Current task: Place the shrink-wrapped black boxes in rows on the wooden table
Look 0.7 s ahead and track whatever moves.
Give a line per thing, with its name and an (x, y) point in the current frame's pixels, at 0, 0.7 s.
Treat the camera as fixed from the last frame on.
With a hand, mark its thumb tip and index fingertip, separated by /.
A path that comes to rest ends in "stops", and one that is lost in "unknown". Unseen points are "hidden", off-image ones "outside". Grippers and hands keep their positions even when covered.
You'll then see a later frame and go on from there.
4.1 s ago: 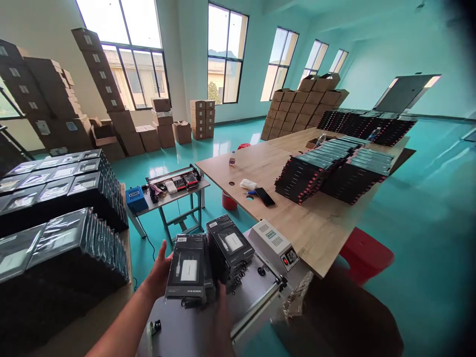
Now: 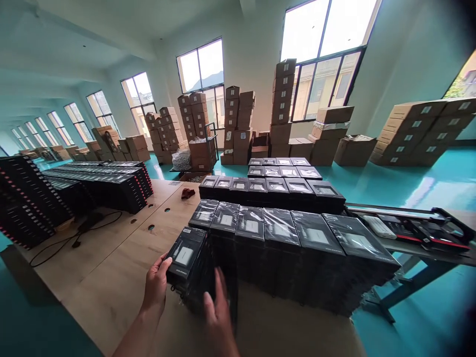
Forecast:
right hand: (209, 293)/(215, 271) (200, 288)/(206, 273)

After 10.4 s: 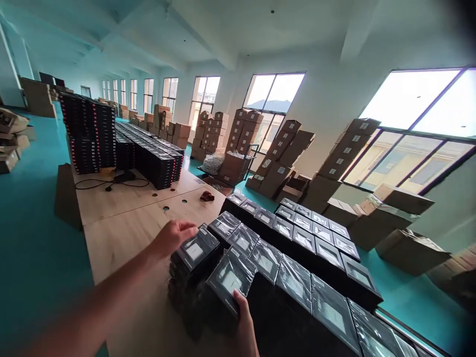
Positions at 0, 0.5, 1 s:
stack of shrink-wrapped black boxes: (228, 291) (220, 281) (221, 281)
left hand: (200, 235)/(199, 229) (195, 235)/(183, 245) (188, 228)/(195, 237)
right hand: (237, 288)/(229, 281) (228, 270)/(221, 272) (235, 275)/(236, 275)

